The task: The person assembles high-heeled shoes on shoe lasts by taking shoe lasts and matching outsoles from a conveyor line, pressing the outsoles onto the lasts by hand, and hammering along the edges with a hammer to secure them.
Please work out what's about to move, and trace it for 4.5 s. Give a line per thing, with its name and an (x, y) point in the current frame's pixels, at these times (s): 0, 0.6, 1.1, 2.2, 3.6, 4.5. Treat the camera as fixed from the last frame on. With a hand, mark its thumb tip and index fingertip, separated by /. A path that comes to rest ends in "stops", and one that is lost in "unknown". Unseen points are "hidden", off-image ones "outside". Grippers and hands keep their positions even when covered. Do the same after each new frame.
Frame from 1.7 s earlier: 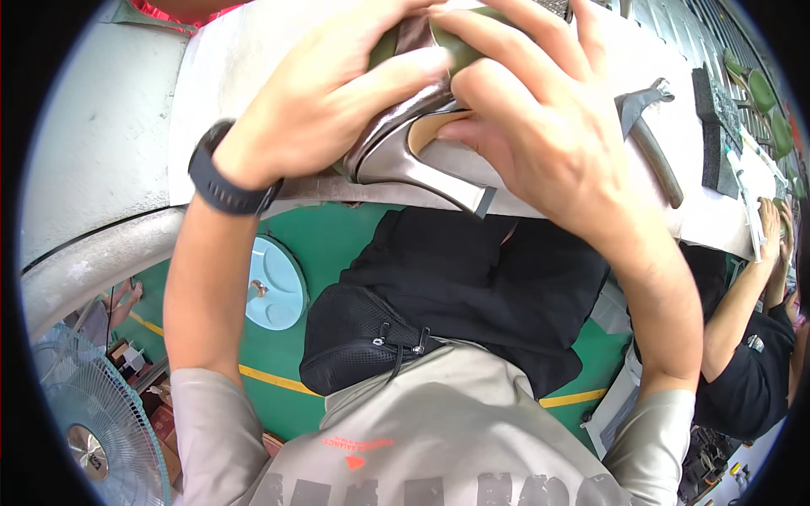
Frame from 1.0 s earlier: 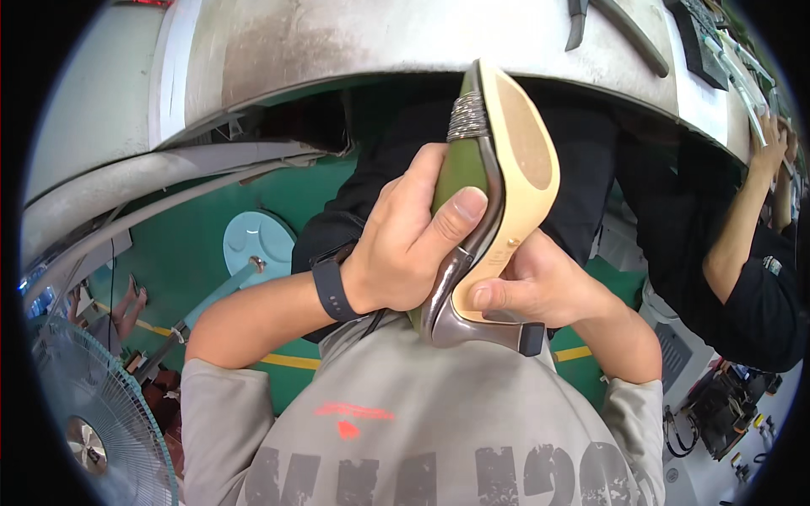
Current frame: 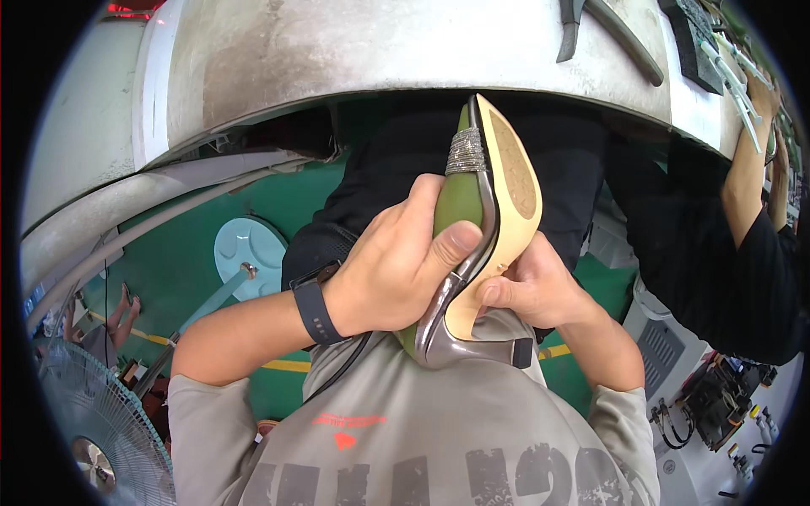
metallic high-heeled shoe on green last: (478, 234) (493, 231) (399, 12) outside outside outside
dark cobbler's hammer: (601, 25) (601, 25) (601, 25) (601, 25) (484, 124) (587, 46)
left hand: (481, 228)/(458, 198) (515, 248)/(467, 197) (403, 53)/outside (414, 76)/outside outside (457, 15)/outside
right hand: (475, 282)/(454, 249) (463, 301)/(457, 248) (479, 47)/outside outside (397, 99)/(391, 23) (534, 14)/outside

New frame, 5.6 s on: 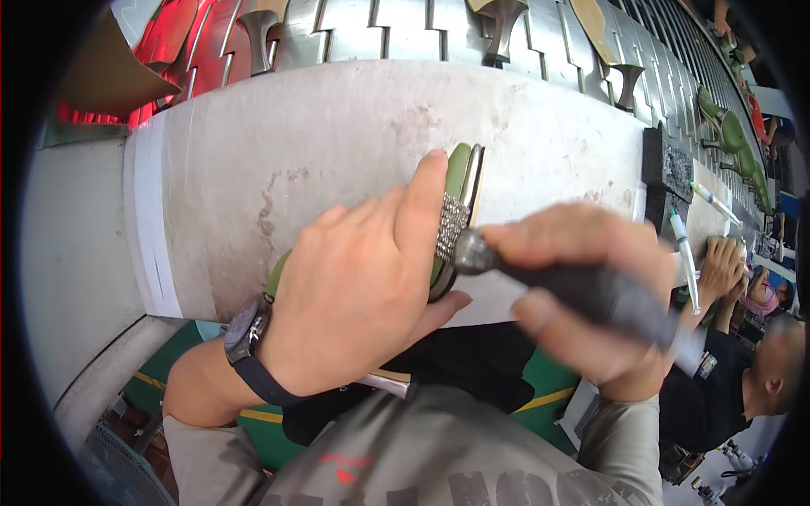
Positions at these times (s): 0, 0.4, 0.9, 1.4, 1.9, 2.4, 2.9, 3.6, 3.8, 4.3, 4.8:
metallic high-heeled shoe on green last: (445, 240) (432, 252) (447, 390) (308, 411) (312, 307) (300, 289) (300, 274) (293, 272) (290, 276) stops
dark cobbler's hammer: (582, 291) (577, 362) (671, 410) outside (458, 482) (466, 364) (447, 363) (437, 387) (433, 428) (421, 486) (412, 424)
left hand: (436, 292)/(445, 146) (439, 283)/(439, 146) (502, 411)/(684, 69) (490, 415)/(586, 437) (377, 335)/(306, 307) (387, 338)/(318, 323) (357, 354)/(338, 352) (383, 336)/(334, 344) (366, 350)/(338, 338) (356, 340)/(338, 334) (368, 350)/(336, 350)
right hand: (521, 309)/(519, 247) (510, 344)/(531, 295) (675, 417)/(711, 318) outside (419, 434)/(417, 418) (457, 342)/(434, 296) (450, 349)/(434, 309) (415, 393)/(412, 335) (416, 408)/(404, 375) (397, 443)/(385, 435) (401, 420)/(408, 363)

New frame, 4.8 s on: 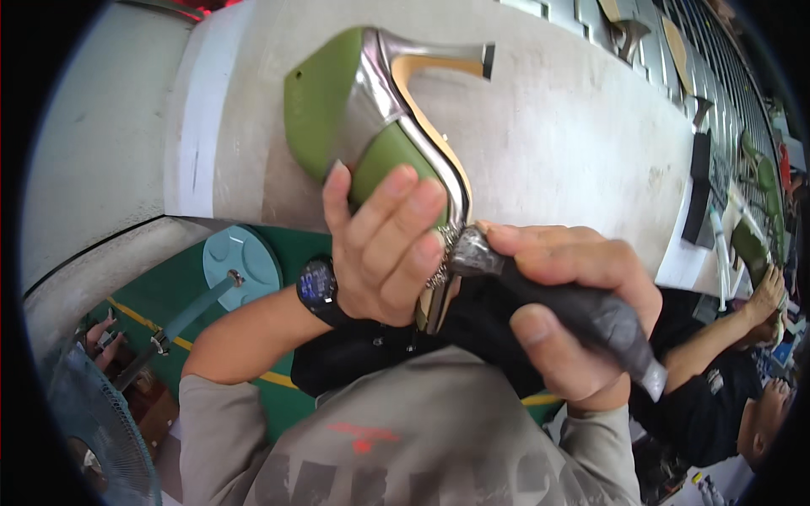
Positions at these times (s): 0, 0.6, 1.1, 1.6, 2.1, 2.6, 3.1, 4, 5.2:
metallic high-heeled shoe on green last: (386, 152) (409, 136) (409, 151) (400, 143) (403, 149) (419, 155) (460, 178) (442, 172) (468, 168)
dark cobbler's hammer: (563, 304) (550, 374) (595, 269) (555, 84) (554, 91) (561, 74) (612, 205) (666, 199) (633, 269)
left hand: (452, 261)/(438, 238) (474, 247)/(453, 202) (458, 248)/(462, 235) (442, 254)/(461, 228) (416, 244)/(400, 30) (420, 236)/(404, 20) (446, 250)/(503, 117) (444, 235)/(491, 121) (466, 228)/(507, 111)
right hand: (518, 323)/(533, 252) (495, 358)/(507, 317) (556, 262)/(566, 213) (540, 30)/(510, 35) outside/(535, 6) outside/(540, 7) (674, 164)/(635, 161) (738, 207)/(674, 146) (710, 307)/(677, 271)

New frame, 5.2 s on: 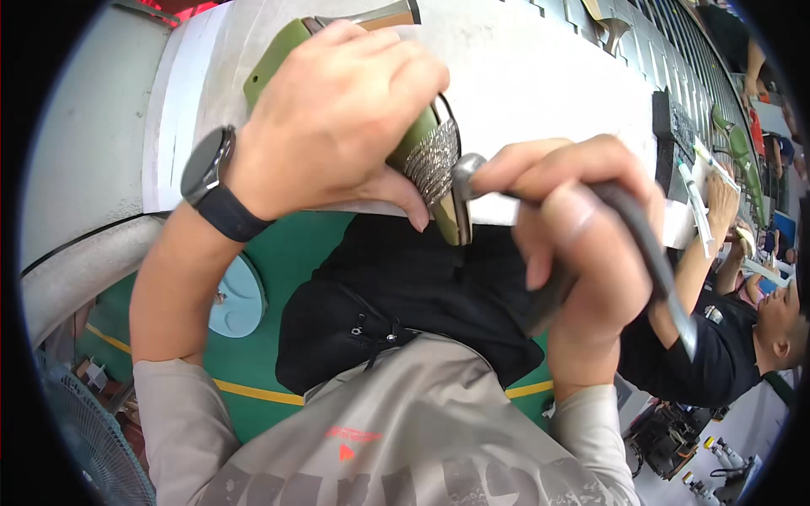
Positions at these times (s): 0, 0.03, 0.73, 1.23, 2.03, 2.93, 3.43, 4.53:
metallic high-heeled shoe on green last: (411, 139) (407, 142) (440, 135) (418, 73) (442, 297) (447, 302) hidden (710, 71)
dark cobbler's hammer: (595, 215) (583, 202) (608, 250) (570, 123) (588, 129) stops
tan outsole with metallic heel: (602, 9) (602, 9) (602, 9) (602, 9) (602, 9) (602, 9) (602, 9) outside
left hand: (419, 202)/(442, 79) (418, 201)/(442, 80) (421, 194)/(456, 81) (419, 123)/(406, 3) (467, 316)/(449, 219) (408, 233)/(403, 167) (432, 172)/(441, 141) (372, 179)/(362, 157)
right hand: (682, 224)/(634, 191) (634, 191)/(587, 167) (584, 239)/(564, 225) (568, 163)/(586, 100) (435, 341)/(486, 311) (494, 364)/(526, 319) (714, 15)/(710, 19) outside

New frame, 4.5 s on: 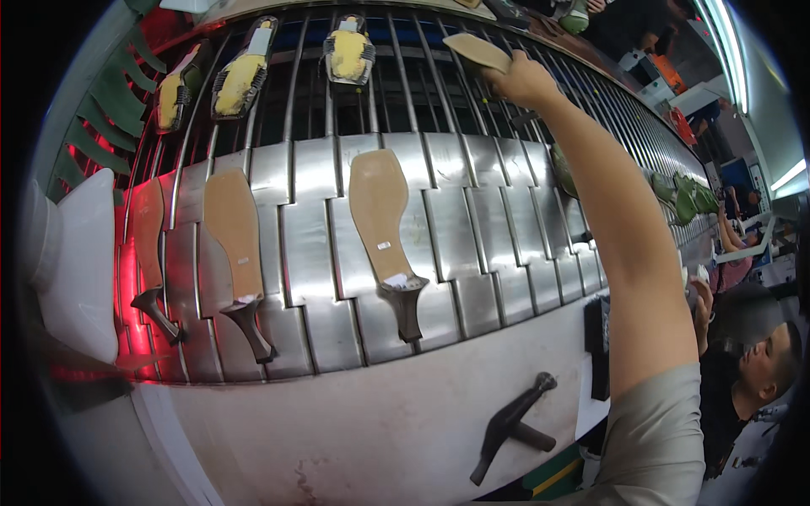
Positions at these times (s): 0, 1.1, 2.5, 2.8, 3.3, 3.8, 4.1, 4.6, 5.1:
green last with rhinestone-strap upper: hidden (201, 350) (270, 320) (302, 320) (338, 378) (376, 412) (372, 446) (380, 438) (429, 418)
tan outsole with metallic heel: (481, 53) outside (453, 490) (438, 478) outside outside outside outside outside
left hand: outside outside outside/(270, 449) outside/(344, 489) outside unknown
right hand: (491, 70)/(515, 60) outside/(367, 478) outside outside/(417, 491) outside outside outside outside outside

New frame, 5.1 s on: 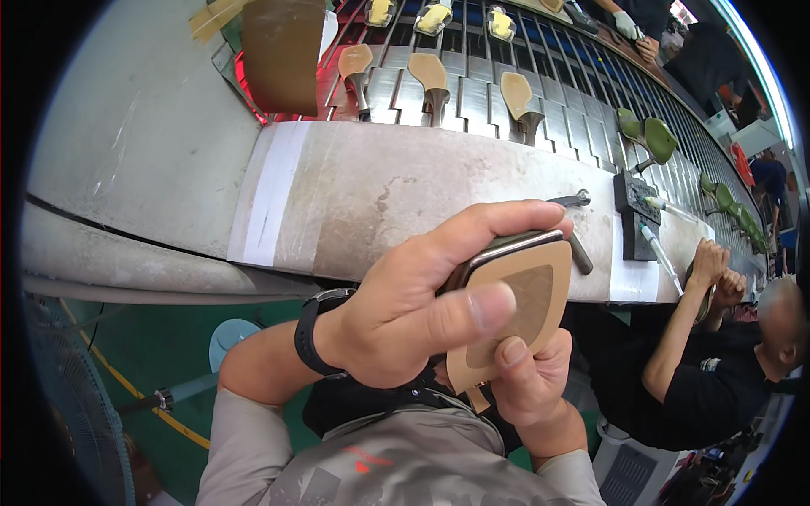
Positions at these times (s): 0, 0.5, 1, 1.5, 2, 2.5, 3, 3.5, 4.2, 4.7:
green last with rhinestone-strap upper: (487, 253) (447, 306) (441, 197) (489, 212) (489, 216) (480, 221) (382, 311) (392, 325) (511, 225) (414, 280)
tan outsole with metallic heel: (509, 316) (466, 365) (491, 221) (540, 226) (536, 231) (527, 239) (365, 369) (381, 388) (509, 266) (435, 292)
left hand: (509, 299)/(540, 208) (494, 314)/(484, 281) (467, 58)/(519, 111) (526, 282)/(530, 198) (527, 277)/(525, 203) (512, 294)/(517, 218) (405, 406)/(398, 281) (414, 405)/(397, 306) (437, 240)/(442, 221) (460, 229)/(453, 221)
right hand: (499, 336)/(466, 343) (440, 377)/(443, 390) (490, 271)/(464, 268) (542, 256)/(495, 255) (534, 260)/(492, 260) (518, 280)/(484, 274) (410, 371)/(450, 367) (423, 381)/(448, 379) (535, 254)/(487, 218) (476, 295)/(425, 308)

